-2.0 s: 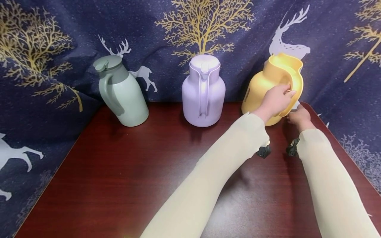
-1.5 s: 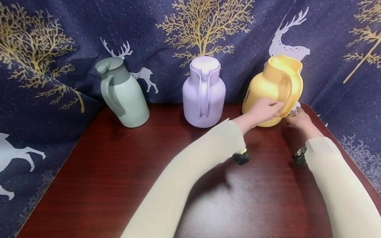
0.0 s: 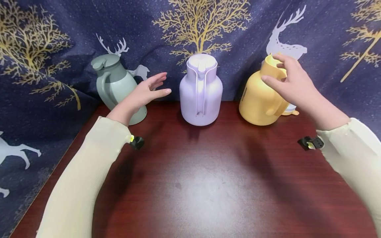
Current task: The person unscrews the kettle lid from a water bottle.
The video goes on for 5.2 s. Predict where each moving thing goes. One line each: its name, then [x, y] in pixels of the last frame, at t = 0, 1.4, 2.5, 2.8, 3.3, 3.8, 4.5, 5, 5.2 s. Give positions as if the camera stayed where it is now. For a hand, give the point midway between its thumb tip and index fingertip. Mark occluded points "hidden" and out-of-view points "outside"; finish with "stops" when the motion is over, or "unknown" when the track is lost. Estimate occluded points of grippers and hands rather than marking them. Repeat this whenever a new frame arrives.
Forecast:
lavender kettle: [201, 96] [201, 96] [200, 97] [201, 98] [201, 104] [203, 115] [204, 129] [204, 135] [204, 138]
lavender kettle lid with tab: [202, 62] [202, 62] [201, 63] [202, 64] [202, 70] [204, 80] [205, 94] [206, 101] [206, 103]
left hand: [167, 81] [183, 79] [187, 80] [187, 82] [186, 88] [187, 99] [186, 114] [186, 121] [185, 123]
right hand: [270, 63] [217, 76] [213, 81] [213, 82] [215, 88] [218, 99] [220, 114] [221, 123] [220, 125]

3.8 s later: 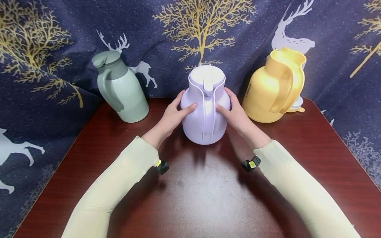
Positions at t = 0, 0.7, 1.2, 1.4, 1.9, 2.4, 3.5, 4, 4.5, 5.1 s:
lavender kettle: [205, 112] [206, 127] [206, 134] [206, 136] stops
lavender kettle lid with tab: [207, 77] [207, 91] [208, 98] [208, 100] stops
left hand: [189, 96] [188, 111] [187, 118] [187, 121] [186, 122] [193, 136] [216, 153] [213, 156] stops
right hand: [221, 96] [223, 112] [223, 121] [223, 123] [223, 124] [223, 124] [218, 101] [205, 105] [205, 105] [208, 106]

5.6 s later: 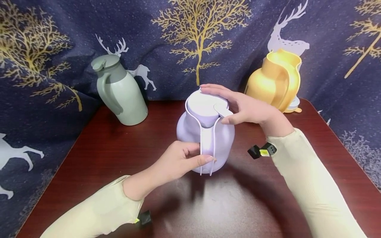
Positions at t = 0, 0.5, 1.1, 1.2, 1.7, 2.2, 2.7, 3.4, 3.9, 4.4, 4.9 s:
right hand: [209, 105] [219, 105] [216, 98] [216, 97] [210, 101] [208, 102] [211, 88] [210, 102] [212, 102] [207, 102] [204, 101]

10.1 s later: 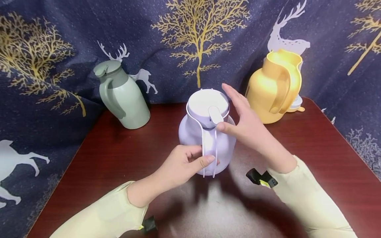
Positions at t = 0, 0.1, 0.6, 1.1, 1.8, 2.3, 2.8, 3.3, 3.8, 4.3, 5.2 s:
right hand: [218, 101] [214, 102] [214, 102] [214, 99] [209, 101] [209, 101] [212, 88] [211, 103] [210, 102] [211, 93] [211, 103]

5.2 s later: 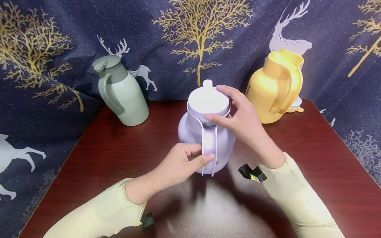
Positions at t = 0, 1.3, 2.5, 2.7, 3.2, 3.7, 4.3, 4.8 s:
right hand: [212, 102] [212, 102] [209, 97] [212, 101] [212, 99] [210, 98] [222, 92] [217, 101]

